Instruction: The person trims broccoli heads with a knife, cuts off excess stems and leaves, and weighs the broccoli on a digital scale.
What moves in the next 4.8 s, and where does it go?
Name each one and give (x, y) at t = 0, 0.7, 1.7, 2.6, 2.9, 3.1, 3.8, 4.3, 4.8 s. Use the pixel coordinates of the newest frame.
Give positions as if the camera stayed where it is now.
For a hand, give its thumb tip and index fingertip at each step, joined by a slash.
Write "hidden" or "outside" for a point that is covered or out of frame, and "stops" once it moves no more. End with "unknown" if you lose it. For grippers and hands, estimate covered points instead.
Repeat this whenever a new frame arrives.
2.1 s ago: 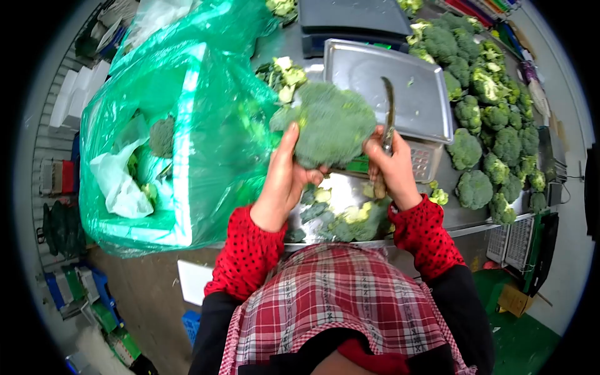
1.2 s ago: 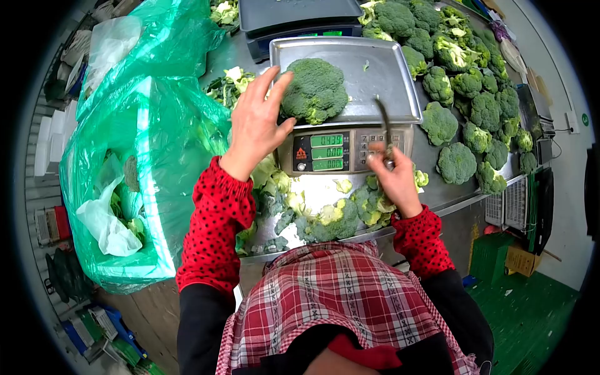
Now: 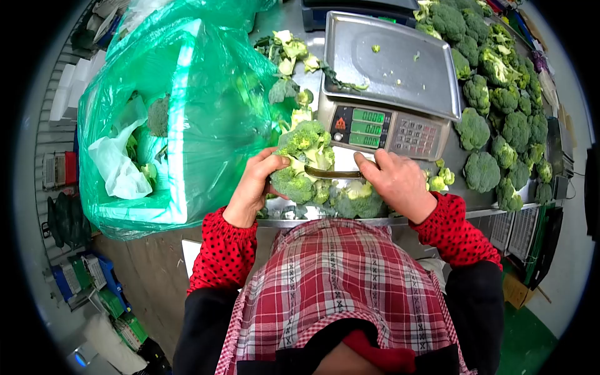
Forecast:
curved knife: (349, 174) (396, 202) (387, 169) (524, 133) (545, 127) (482, 104) (366, 160) (290, 69) (326, 157)
large broccoli head: (303, 164) (327, 189) (330, 157) (448, 157) (561, 102) hidden hidden hidden hidden
left hand: (283, 157)/(291, 150) (309, 185)/(316, 176) (321, 192)/(299, 129) (371, 184)/(378, 145) (337, 198)/(335, 147) (278, 190)/(288, 166) (271, 169)/(282, 152) (155, 150)/(146, 145) (177, 120)/(156, 97)
right hand: (375, 174)/(360, 157) (384, 214)/(378, 210) (366, 185)/(367, 160) (473, 171)/(463, 160) (560, 118)/(553, 111) (477, 89)/(468, 81) (357, 187)/(362, 166) (287, 94)/(294, 80) (322, 184)/(323, 167)

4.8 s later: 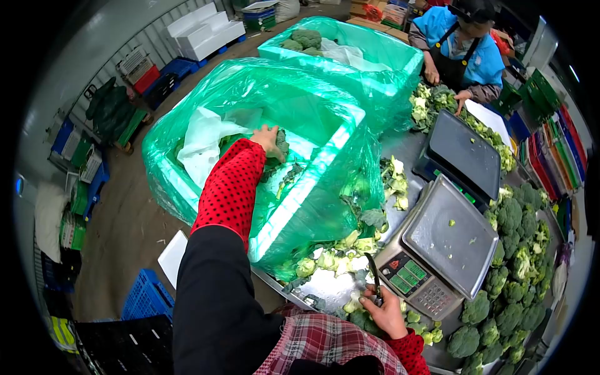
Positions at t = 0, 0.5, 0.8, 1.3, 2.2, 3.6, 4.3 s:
curved knife: (376, 284) (367, 296) (365, 293) (361, 285) (371, 303) (472, 273) (504, 266)
broccoli head: (276, 147) (249, 138) (265, 145) (339, 274) (413, 252) (469, 249) hidden
left hand: (281, 163)/(278, 128) (256, 136)/(243, 119) (246, 152)/(252, 122) (325, 292)/(324, 245) (400, 273)/(414, 232) (440, 280)/(452, 248) (357, 276)/(358, 255)
right hand: (362, 300)/(368, 289) (357, 307)/(362, 292) (366, 293)/(371, 277) (375, 298)/(379, 282) (363, 311)/(369, 307) (479, 266)/(465, 259) (494, 260)/(500, 255)

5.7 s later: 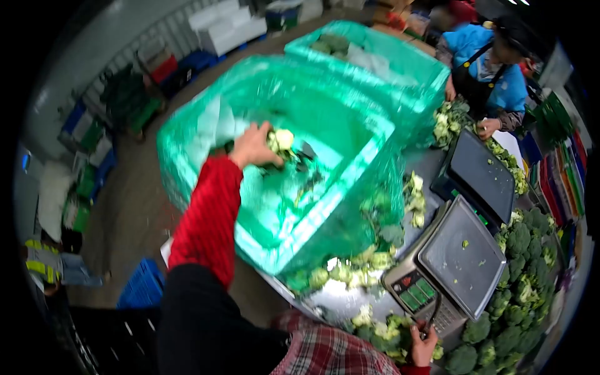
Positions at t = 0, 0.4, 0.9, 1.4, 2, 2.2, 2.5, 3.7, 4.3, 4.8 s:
curved knife: (430, 322) (404, 313) (441, 257) (391, 301) (385, 316) (377, 315) (373, 312) (407, 304) (393, 312) (388, 316)
leafy broccoli head: (277, 145) (286, 164) (394, 239) (360, 289) (361, 306) (363, 307) (359, 310) (374, 290) (355, 297) (354, 319)
left hand: (278, 164)/(269, 131) (290, 172)/(285, 147) (386, 248)/(385, 188) (353, 302)/(354, 263) (351, 312)/(358, 282) (358, 317)/(358, 281) (356, 317)/(350, 286) (371, 316)/(372, 263) (339, 291)/(356, 275) (338, 318)/(364, 299)
right hand: (413, 327)/(418, 323) (390, 321)/(395, 313) (418, 276)/(430, 244) (393, 308)/(398, 289) (397, 315)/(395, 299) (390, 316)/(389, 301) (383, 312)/(383, 295) (388, 312)/(393, 296) (407, 313)/(406, 299) (404, 313)/(398, 298)

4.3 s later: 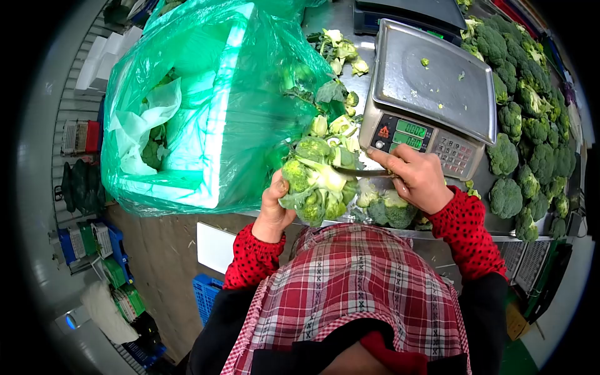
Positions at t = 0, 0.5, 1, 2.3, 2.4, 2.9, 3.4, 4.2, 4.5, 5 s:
curved knife: (373, 173) (373, 181) (374, 193) (412, 158) (440, 153) (463, 178) (479, 126) (488, 161) (535, 187) (519, 175)
leafy broccoli head: (319, 180) (329, 206) (329, 218) (359, 128) (409, 85) (422, 77) (422, 77) (506, 111) hidden hidden
white wrapping sheet: (139, 127) (139, 127) (139, 127) (139, 127) (139, 127) (139, 127) (139, 127) (139, 127) (139, 127) (127, 122)
left hand: (283, 184)/(307, 156) (296, 215)/(330, 176) (281, 220)/(325, 182) (375, 157)/(346, 102) (411, 114)/(401, 56) (359, 115)/(340, 80) (326, 158)/(313, 134) (313, 176)/(313, 148) (153, 122)/(143, 114) (141, 139)/(133, 129)
right hand: (395, 167)/(376, 150) (393, 168)/(369, 154) (396, 178)/(370, 174) (404, 170)/(406, 159) (420, 165)/(422, 156) (445, 185)/(448, 177) (454, 129)/(466, 115) (515, 129)/(498, 124) (539, 170)/(532, 170) (508, 161)/(513, 168)

